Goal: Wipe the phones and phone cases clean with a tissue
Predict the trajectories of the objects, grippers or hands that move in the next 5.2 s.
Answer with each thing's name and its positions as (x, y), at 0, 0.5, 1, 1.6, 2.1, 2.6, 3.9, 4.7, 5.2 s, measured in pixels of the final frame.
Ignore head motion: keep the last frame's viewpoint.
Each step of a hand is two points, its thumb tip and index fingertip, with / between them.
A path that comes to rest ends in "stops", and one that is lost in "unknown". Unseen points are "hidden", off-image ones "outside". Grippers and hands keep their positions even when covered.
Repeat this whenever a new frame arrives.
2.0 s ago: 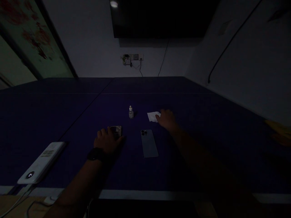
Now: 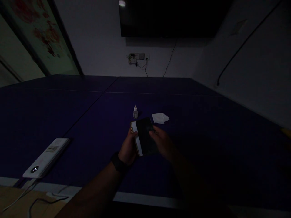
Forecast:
blue-grey smartphone: (147, 136) (141, 139) (147, 145) (153, 139) (149, 138) (142, 134) (140, 170) (141, 165) (144, 153)
patterned phone case with pale inside: (137, 139) (139, 140) (146, 145) hidden hidden hidden hidden hidden hidden
left hand: (138, 131)/(139, 124) (139, 131)/(138, 125) (143, 134)/(143, 129) (151, 150)/(153, 147) (144, 146)/(148, 141) (129, 126)/(135, 129) (137, 148)/(143, 150) (140, 148)/(146, 148) (137, 146)/(141, 143)
right hand: (148, 131)/(144, 129) (144, 134)/(147, 122) (149, 127)/(145, 133) (160, 121)/(156, 129) (156, 128)/(152, 127) unknown

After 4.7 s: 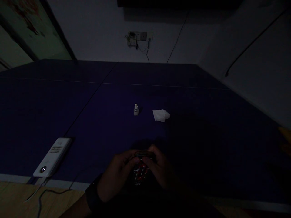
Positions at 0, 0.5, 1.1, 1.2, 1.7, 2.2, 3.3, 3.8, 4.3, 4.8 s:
blue-grey smartphone: (141, 168) (145, 155) (145, 153) (145, 153) (141, 166) (140, 161) (141, 147) (142, 142) stops
left hand: (141, 157)/(147, 155) (138, 152)/(141, 147) (133, 155)/(134, 161) (132, 154)/(134, 158) (139, 147)/(139, 149) (143, 121)/(146, 129) (136, 132)/(138, 138) (138, 135)/(140, 133) (133, 135)/(135, 128) (133, 135)/(133, 129)
right hand: (143, 158)/(145, 159) (150, 145)/(152, 150) (155, 142)/(155, 146) (155, 142)/(155, 146) (145, 146)/(141, 155) (143, 146)/(132, 155) (146, 137)/(136, 140) (144, 139)/(146, 134) (140, 141)/(143, 131) (148, 135)/(151, 130)

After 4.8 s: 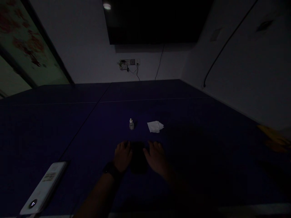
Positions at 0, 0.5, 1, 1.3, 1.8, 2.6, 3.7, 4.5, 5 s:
blue-grey smartphone: (138, 157) (138, 157) (138, 157) (138, 157) (138, 157) (138, 157) (138, 157) (138, 158) (138, 146)
left hand: (131, 150)/(131, 143) (117, 133)/(117, 127) (118, 133)/(118, 128) (120, 132)/(120, 131) (120, 133)/(120, 132) (120, 133)/(120, 131) (123, 135)/(122, 133) (138, 182)/(134, 144) (141, 167)/(130, 135)
right hand: (145, 148)/(147, 142) (166, 126)/(167, 122) (164, 126)/(165, 124) (164, 125)/(164, 122) (138, 146)/(135, 137) (139, 145)/(136, 141) (144, 155)/(136, 142) (143, 154)/(137, 143) (144, 140)/(140, 131)

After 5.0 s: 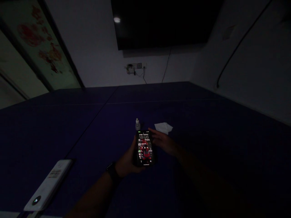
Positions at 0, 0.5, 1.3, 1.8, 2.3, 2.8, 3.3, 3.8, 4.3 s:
blue-grey smartphone: (145, 148) (151, 139) (149, 138) (150, 144) (151, 144) (149, 145) (148, 145) stops
left hand: (147, 171)/(136, 135) (145, 132)/(144, 123) (148, 134)/(148, 136) (149, 138)/(147, 142) (149, 139)/(148, 143) (149, 142)/(147, 145) (148, 144)/(145, 148) (148, 141)/(146, 146) (146, 137)/(144, 143)

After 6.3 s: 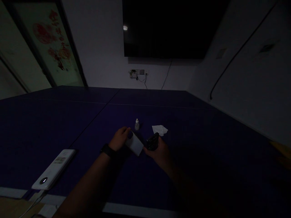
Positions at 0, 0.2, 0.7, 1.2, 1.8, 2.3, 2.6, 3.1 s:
blue-grey smartphone: (152, 143) (152, 144) (151, 151) (152, 152) (148, 151) (150, 153) (151, 155) (151, 155)
patterned phone case with pale inside: (134, 144) (133, 145) (132, 149) (133, 154) (133, 156) stops
left hand: (131, 127)/(130, 135) (131, 129)/(129, 136) (131, 132)/(129, 139) (130, 135)/(129, 143) (138, 141)/(136, 143) (135, 139)/(134, 139) (133, 142)/(130, 141) (131, 141)/(130, 139)
right hand: (143, 148)/(151, 140) (144, 150)/(153, 139) (143, 148)/(153, 145) (144, 151)/(153, 145) (142, 150)/(153, 146) (144, 151)/(154, 148) (143, 151)/(153, 148) (164, 132)/(167, 131)

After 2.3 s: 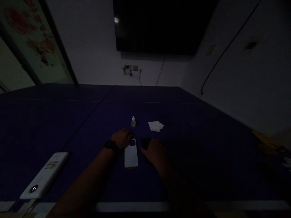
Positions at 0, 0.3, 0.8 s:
right hand: (141, 148)/(151, 144) (140, 147)/(150, 144) (160, 128)/(163, 127)

